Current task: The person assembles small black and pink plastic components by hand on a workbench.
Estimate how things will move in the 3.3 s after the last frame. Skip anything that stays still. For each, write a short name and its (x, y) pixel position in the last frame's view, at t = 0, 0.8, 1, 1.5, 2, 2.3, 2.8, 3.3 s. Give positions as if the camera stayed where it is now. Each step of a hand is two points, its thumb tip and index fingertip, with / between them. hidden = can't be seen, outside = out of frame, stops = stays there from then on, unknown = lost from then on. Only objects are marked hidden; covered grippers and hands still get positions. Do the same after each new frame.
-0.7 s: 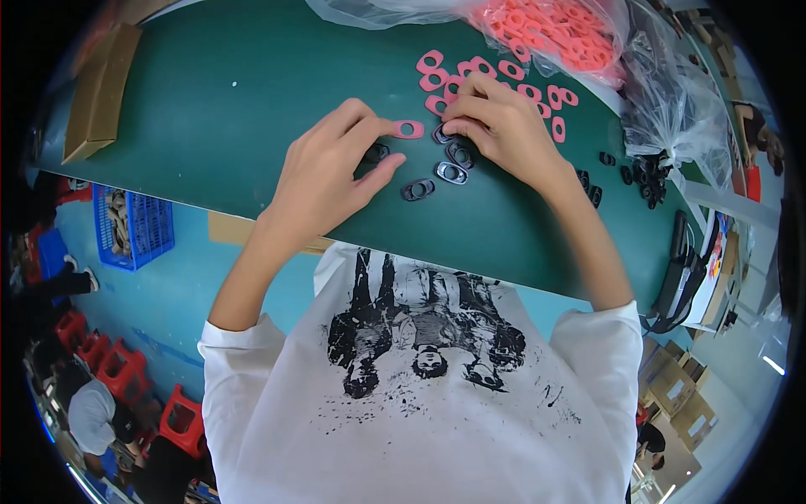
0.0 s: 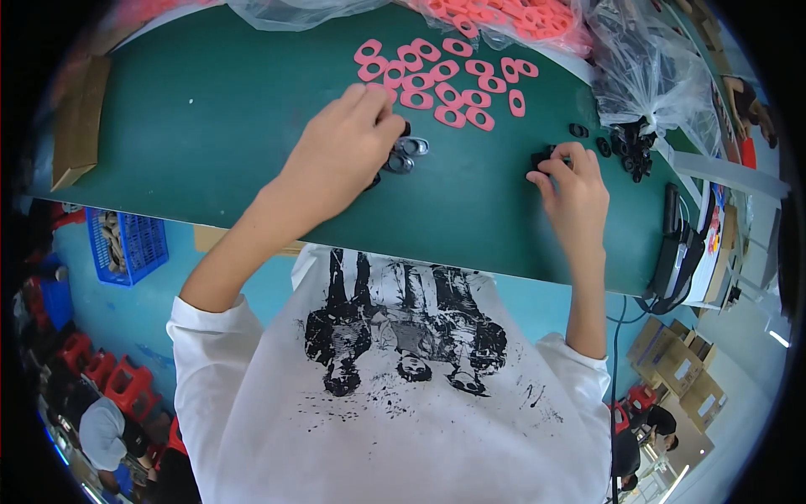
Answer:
black oval plastic piece: (402, 129) (394, 128) (392, 128) (386, 127) (323, 151) (334, 147) (324, 144) hidden
black oval plastic piece: (543, 159) (499, 161) (491, 166) (486, 117) (481, 118) (488, 117) (471, 151) (407, 148)
left hand: (377, 143)/(384, 131) (377, 160)/(384, 148) (377, 163)/(384, 150) (374, 148)/(373, 137) (302, 165)/(316, 137) (317, 162)/(330, 139) (330, 171)/(345, 139) (365, 208)/(382, 181)
right hand: (534, 176)/(547, 169) (502, 175)/(503, 153) (496, 182)/(505, 164) (491, 130)/(496, 120) (482, 134)/(487, 125) (496, 131)/(498, 122) (484, 165)/(482, 155) (427, 167)/(425, 150)

